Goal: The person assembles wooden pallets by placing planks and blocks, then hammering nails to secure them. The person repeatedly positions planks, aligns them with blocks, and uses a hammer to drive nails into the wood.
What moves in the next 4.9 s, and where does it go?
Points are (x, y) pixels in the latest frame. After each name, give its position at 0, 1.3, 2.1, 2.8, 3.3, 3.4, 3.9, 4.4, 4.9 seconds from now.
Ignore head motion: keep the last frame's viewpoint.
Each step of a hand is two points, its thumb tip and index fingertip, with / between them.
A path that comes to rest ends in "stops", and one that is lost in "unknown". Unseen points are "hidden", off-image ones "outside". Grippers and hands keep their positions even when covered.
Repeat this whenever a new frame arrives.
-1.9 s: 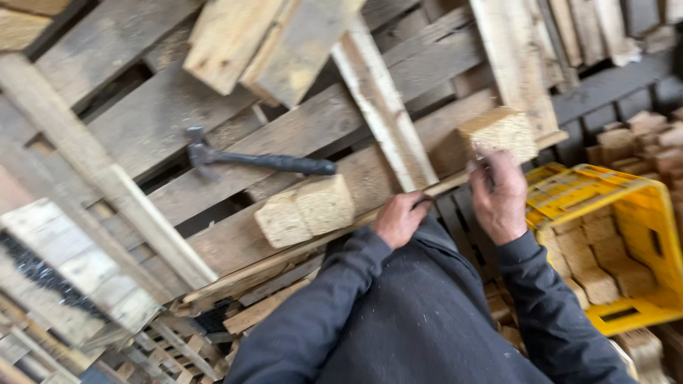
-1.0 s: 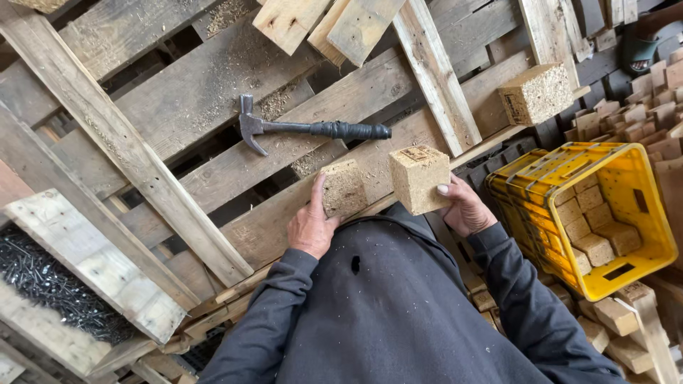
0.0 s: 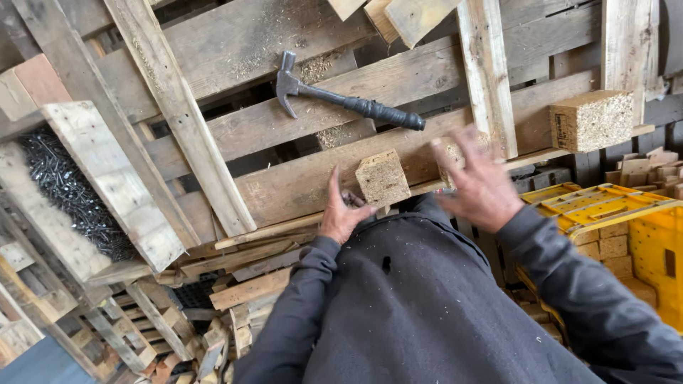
chipboard block: (382, 178) (357, 187) (345, 189) stops
long pale wooden plank: outside outside outside outside (406, 182) (437, 199) (469, 175) (499, 170) (496, 171)
left hand: (373, 210)/(336, 168) (343, 181)/(343, 167) (300, 165)/(310, 160) (405, 66)/(421, 72) (344, 181)/(347, 179) (363, 211)/(364, 212) (394, 212)/(396, 230) (568, 180)/(579, 124) (551, 179)/(556, 134)
right hand: (439, 199)/(434, 141) (378, 201)/(384, 179) (479, 10)/(505, 5) (540, 33)/(545, 30) (540, 203)/(541, 200) (576, 187)/(571, 179) (605, 136)/(646, 104) (517, 175)/(591, 154) (524, 174)/(580, 153)

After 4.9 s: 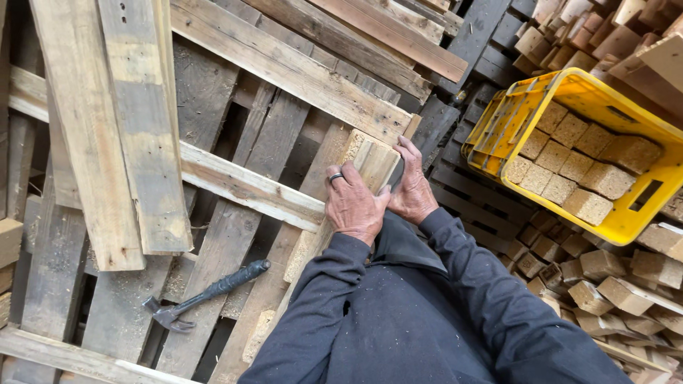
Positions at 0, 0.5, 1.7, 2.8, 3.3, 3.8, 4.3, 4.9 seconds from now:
claw hammer with black grip: (205, 294) (205, 294) (190, 288) (456, 233) (478, 226) (682, 365) outside (446, 198)
long pale wooden plank: (317, 254) (316, 257) (303, 277) stops
small bunch of dark nails: hidden hidden (183, 374) (350, 169) (367, 151) (340, 145) (327, 144) (320, 140)
left hand: (389, 188)/(351, 163) (394, 185)/(358, 162) (165, 371)/(176, 364) (356, 161)/(355, 159) (381, 145)/(378, 137) (345, 143)/(338, 133) (331, 136)/(330, 132) (321, 138)/(322, 131)
right hand: (378, 190)/(395, 144) (375, 189)/(397, 142) (246, 285)/(247, 266) (447, 277)/(443, 269) (467, 271)/(454, 257) (576, 323)/(539, 282) (579, 248)/(543, 224) (437, 213)/(445, 222)

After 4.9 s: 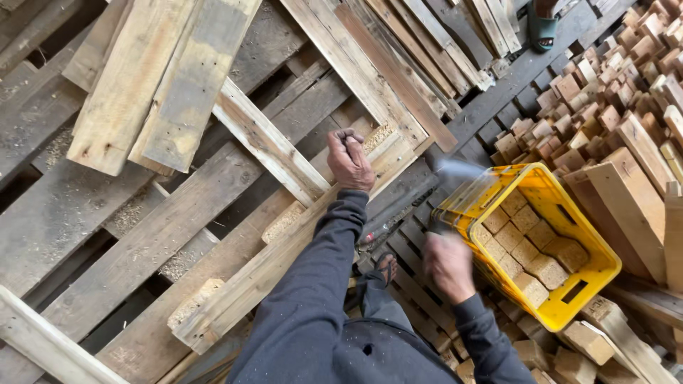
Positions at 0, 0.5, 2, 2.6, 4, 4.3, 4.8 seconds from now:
claw hammer with black grip: (446, 208) (407, 212) (427, 203) (580, 212) (397, 262) (368, 287) (381, 282)
long pale wooden plank: (297, 241) (297, 241) (297, 241) (297, 241) (297, 241) (297, 241) (316, 236)
small bunch of dark nails: (347, 140) (337, 143) (368, 159) (336, 136) hidden hidden hidden
left hand: (349, 137)/(351, 134) (325, 126)/(331, 125) (379, 161)/(381, 156) (334, 143)/(339, 131) (242, 183)/(261, 186) (280, 246)/(245, 221) (298, 254)/(269, 231)
right hand: (431, 224)/(431, 239) (405, 231)/(401, 246) (430, 236)/(425, 250) (552, 237)/(518, 234) (393, 292)/(391, 302) (367, 322)/(365, 337) (378, 316)/(379, 328)

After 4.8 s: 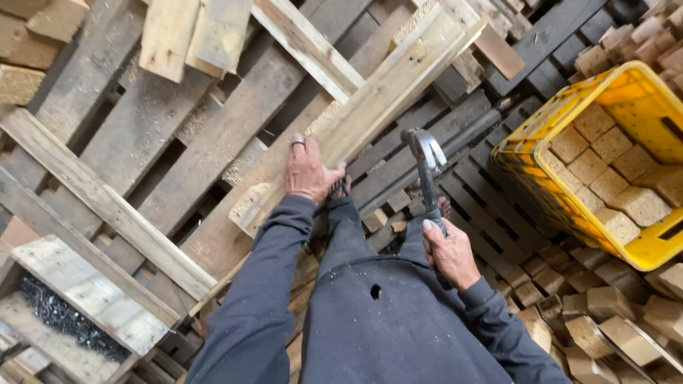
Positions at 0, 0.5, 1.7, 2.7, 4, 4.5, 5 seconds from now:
claw hammer with black grip: (429, 190) (411, 205) (370, 213) (409, 180) (402, 171) (401, 160) (520, 125)
chipboard block: (323, 119) (327, 119) (330, 119) (330, 106) stops
long pale wooden plank: (355, 123) (358, 130) (357, 131) (362, 127) (382, 125) stops
small bunch of dark nails: hidden hidden hidden hidden (333, 123) (347, 118) hidden
left hand: (343, 164)/(314, 139) (347, 166)/(317, 138) (348, 165)/(321, 143) (356, 159)/(320, 127) (344, 122)/(342, 120) (356, 113)/(355, 105) (334, 116)/(322, 86)
right hand: (426, 223)/(427, 237) (410, 238)/(415, 241) (396, 237)/(410, 229) (405, 214)/(404, 224) (404, 199)/(408, 214) (406, 197)/(402, 204) (450, 192)/(431, 179)

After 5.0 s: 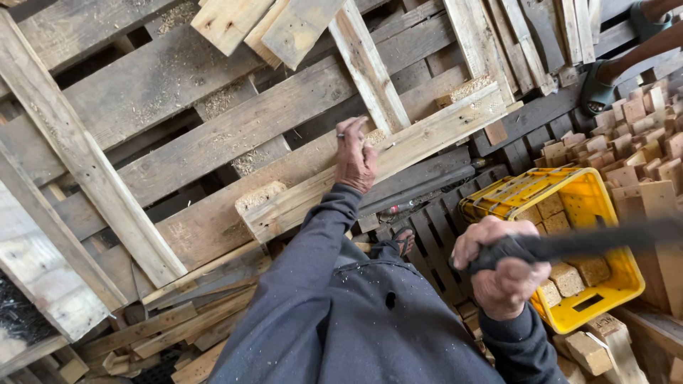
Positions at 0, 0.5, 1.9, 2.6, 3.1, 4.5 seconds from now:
claw hammer with black grip: (598, 241) (646, 241) (416, 179) (167, 109) (134, 121) (134, 121)
small bunch of dark nails: hidden hidden hidden hidden (35, 276) (15, 304)
left hand: (365, 145)/(366, 117) (353, 142)/(349, 108) (353, 121)/(343, 92) (26, 262)/(21, 261) (36, 265)/(19, 272) (18, 300)/(9, 292)
right hand: (498, 263)/(475, 244) (624, 235)/(567, 228) (423, 217)/(418, 229) (233, 122)/(243, 103) (220, 144)/(214, 134) (9, 316)/outside

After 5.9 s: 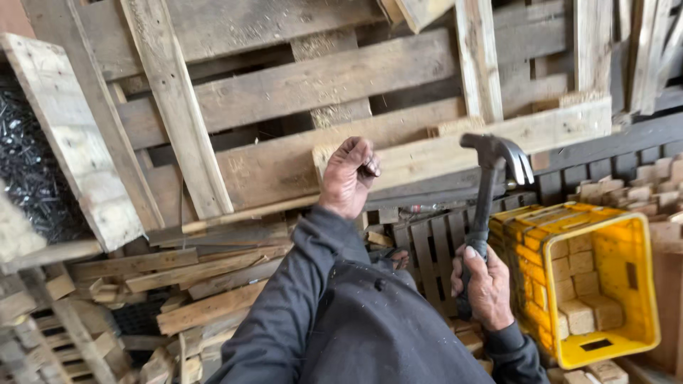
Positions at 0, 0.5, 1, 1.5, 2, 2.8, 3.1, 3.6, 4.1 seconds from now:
claw hammer with black grip: (483, 208) (495, 257) (496, 245) outside outside (482, 212) outside (490, 216) (437, 209)
small bunch of dark nails: (368, 170) (412, 155) (436, 168) (434, 143) (416, 116) (413, 112) (412, 114) (392, 104) (314, 171)
left hand: (362, 145)/(365, 150) (417, 160)/(417, 160) (448, 166)/(449, 159) (441, 141)/(449, 136) (422, 112)/(420, 110) (418, 109)/(415, 103) (421, 111)/(419, 112) (395, 104)/(400, 97) (327, 163)/(315, 160)
right hand: (467, 250)/(460, 252) (466, 282)/(461, 285) (462, 281)/(453, 275) (574, 350)/(545, 302) (663, 361)/(607, 288) (476, 239)/(469, 251) (587, 320)/(553, 273) (467, 241)/(458, 247) (433, 240)/(429, 248)

